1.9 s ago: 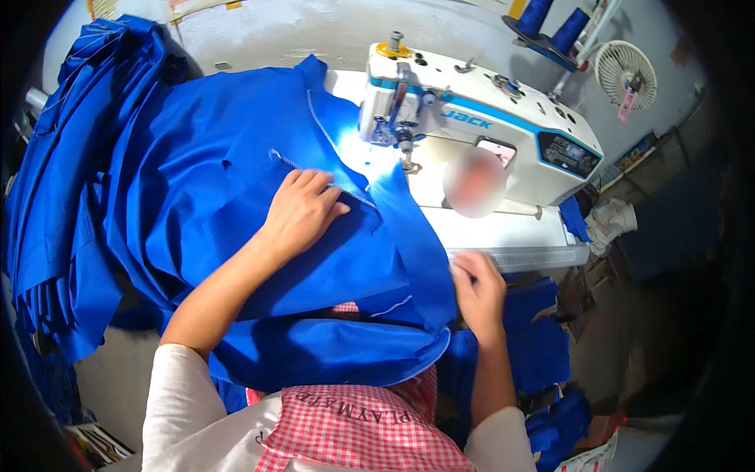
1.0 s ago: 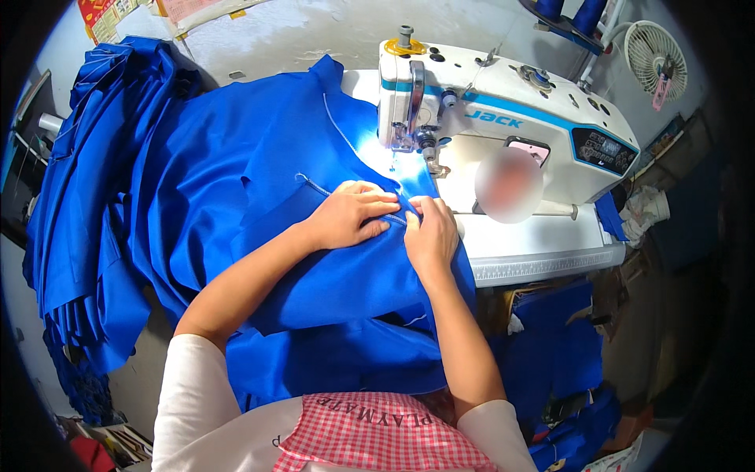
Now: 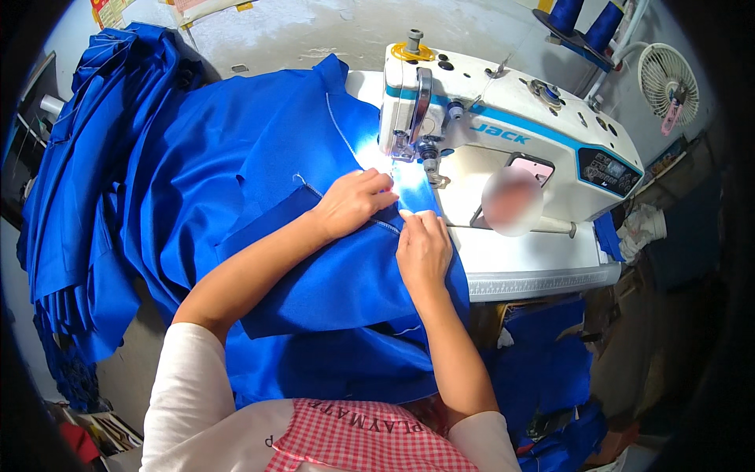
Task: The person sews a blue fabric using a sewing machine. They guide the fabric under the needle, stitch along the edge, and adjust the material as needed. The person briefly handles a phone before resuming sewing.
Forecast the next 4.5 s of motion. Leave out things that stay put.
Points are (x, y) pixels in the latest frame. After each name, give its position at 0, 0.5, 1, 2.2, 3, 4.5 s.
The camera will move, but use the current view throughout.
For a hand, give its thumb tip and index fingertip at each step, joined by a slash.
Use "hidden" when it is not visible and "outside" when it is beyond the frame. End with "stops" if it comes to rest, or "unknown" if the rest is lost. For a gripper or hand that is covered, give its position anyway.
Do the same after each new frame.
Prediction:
blue fabric garment: (301, 236) (301, 236) (299, 226) (320, 256) (314, 249) (299, 236)
left hand: (383, 202)/(392, 192) (385, 207)/(392, 200) (383, 205)/(391, 198) (370, 186)/(380, 180) (372, 189)/(380, 183) (377, 189)/(378, 184)
right hand: (407, 223)/(404, 212) (401, 228)/(398, 215) (399, 220)/(397, 210) (388, 208)/(385, 203) (388, 211)/(384, 204) (393, 212)/(393, 209)

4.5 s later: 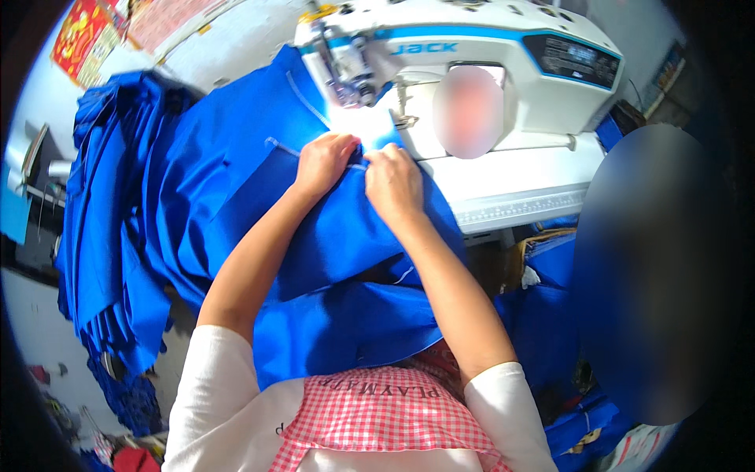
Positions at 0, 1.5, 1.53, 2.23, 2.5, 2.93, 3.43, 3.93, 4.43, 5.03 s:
blue fabric garment: (289, 206) (295, 199) (295, 199) (293, 200) (291, 200) (295, 203) (294, 206) (295, 206) (286, 200) (300, 219)
left hand: (353, 147)/(354, 143) (362, 151)/(365, 144) (360, 151)/(364, 144) (361, 147)/(359, 143) (360, 150)/(359, 144) (355, 148)/(355, 144) (353, 147)/(353, 143) (352, 149)/(353, 143) (358, 150)/(358, 145) (336, 149)/(344, 141)
right hand: (370, 163)/(370, 161) (372, 168)/(375, 165) (372, 168)/(374, 166) (371, 169)/(374, 164) (372, 168)/(373, 166) (368, 169)/(369, 170) (366, 170)/(366, 170) (367, 170)/(368, 168) (370, 170)/(371, 169) (363, 181)/(363, 180)

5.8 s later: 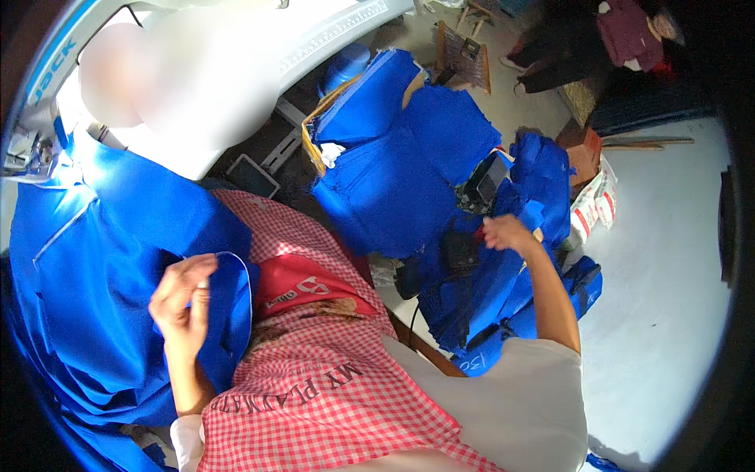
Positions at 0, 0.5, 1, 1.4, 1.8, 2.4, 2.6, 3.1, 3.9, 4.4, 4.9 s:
black device with cables: (460, 251) (452, 244) (484, 238) (477, 190) (450, 184) (434, 187) (431, 186) (428, 192) (449, 245) (418, 251) (434, 254)
dark gray power bank: (487, 179) (487, 179) (487, 179) (487, 179) (487, 179) (487, 179) (496, 166) (501, 163) (458, 64) (383, 1) (489, 64)
left hand: (202, 276)/(210, 268) (285, 290)/(290, 282) (340, 291)/(347, 279) (405, 249)/(403, 199) (448, 216)/(424, 142) (432, 221)/(407, 165) (435, 222)/(410, 166) (426, 224)/(403, 171) (435, 296)/(424, 189) (419, 308)/(373, 192) (431, 323)/(380, 203)
right hand: (480, 217)/(484, 227) (437, 263)/(470, 232) (495, 260)/(486, 211) (504, 218)/(479, 159) (474, 200)/(443, 159) (514, 194)/(508, 198) (501, 155)/(500, 169) (484, 162)/(495, 168) (497, 96)/(445, 31) (423, 56)/outside (527, 108)/(484, 32)

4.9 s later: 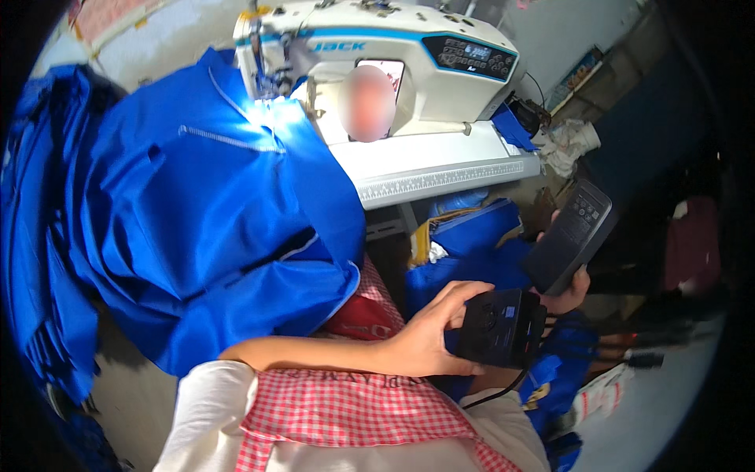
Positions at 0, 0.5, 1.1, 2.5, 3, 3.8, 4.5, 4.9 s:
black device with cables: (500, 328) (507, 330) (504, 338) (491, 359) (487, 370) (489, 360) (481, 369) (483, 376)
dark gray power bank: (570, 237) (579, 252) (579, 263) (519, 297) (524, 309) (524, 315) (518, 322) (522, 329)
left hand: (476, 374)/(492, 283) (473, 369)/(507, 282) (466, 371)/(509, 294) (463, 378)/(496, 335) (459, 379)/(495, 346) (465, 378)/(497, 350) (458, 376)/(491, 350) (459, 382)/(493, 359)
right hand: (579, 268)/(575, 217) (579, 273)/(584, 216) (577, 281)/(582, 220) (529, 298)/(538, 295) (530, 309)/(535, 306) (519, 328)/(529, 316) (517, 329)/(527, 330) (522, 337)/(527, 339)

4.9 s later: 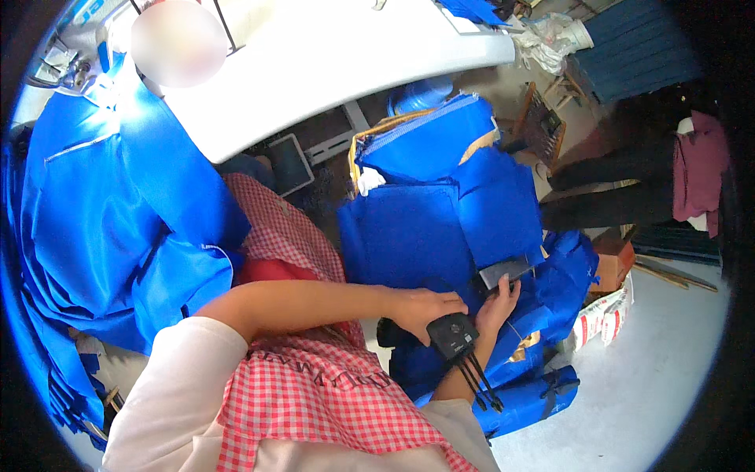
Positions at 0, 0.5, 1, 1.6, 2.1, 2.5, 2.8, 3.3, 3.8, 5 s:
black device with cables: (453, 335) (448, 335) (441, 323) (448, 315) hidden hidden hidden hidden hidden hidden
left hand: (423, 343)/(465, 313) (416, 345)/(460, 315) (414, 335)/(458, 304) (434, 299)/(443, 293) (378, 291)/(396, 272) (111, 216)/(97, 192) (114, 216)/(72, 179) (116, 194)/(97, 171) (113, 189)/(97, 165) (133, 120)/(135, 106)
right hand: (506, 276)/(514, 274) (508, 347)/(502, 322) (425, 337)/(454, 300) (431, 331)/(464, 297) (434, 325)/(460, 291) (247, 219)/(241, 135) (131, 185)/(105, 129) (161, 140)/(151, 133) (240, 173)/(245, 165) (156, 124)/(158, 114)

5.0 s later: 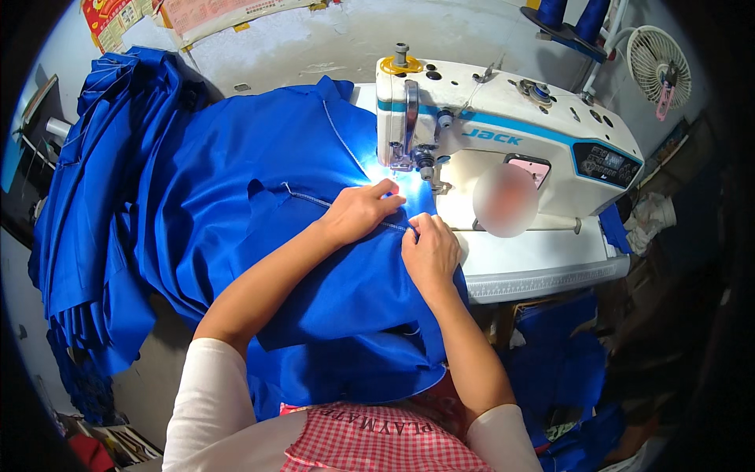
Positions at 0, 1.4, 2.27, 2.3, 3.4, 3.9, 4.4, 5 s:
blue fabric garment: (301, 248) (307, 247) (305, 247) (306, 246) (303, 244) (304, 231) (302, 241) (299, 225)
left hand: (388, 212)/(396, 202) (382, 206)/(388, 200) (388, 206)/(391, 201) (388, 206)/(391, 201) (380, 209)/(390, 200) (376, 198)/(383, 192) (264, 309)/(265, 289) (279, 178)/(282, 164)
right hand: (409, 231)/(415, 224) (393, 232)/(397, 224) (397, 233)/(398, 222) (397, 233)/(398, 222) (394, 229)/(397, 221) (391, 213)/(393, 211) (446, 330)/(447, 318) (358, 354)/(350, 347)

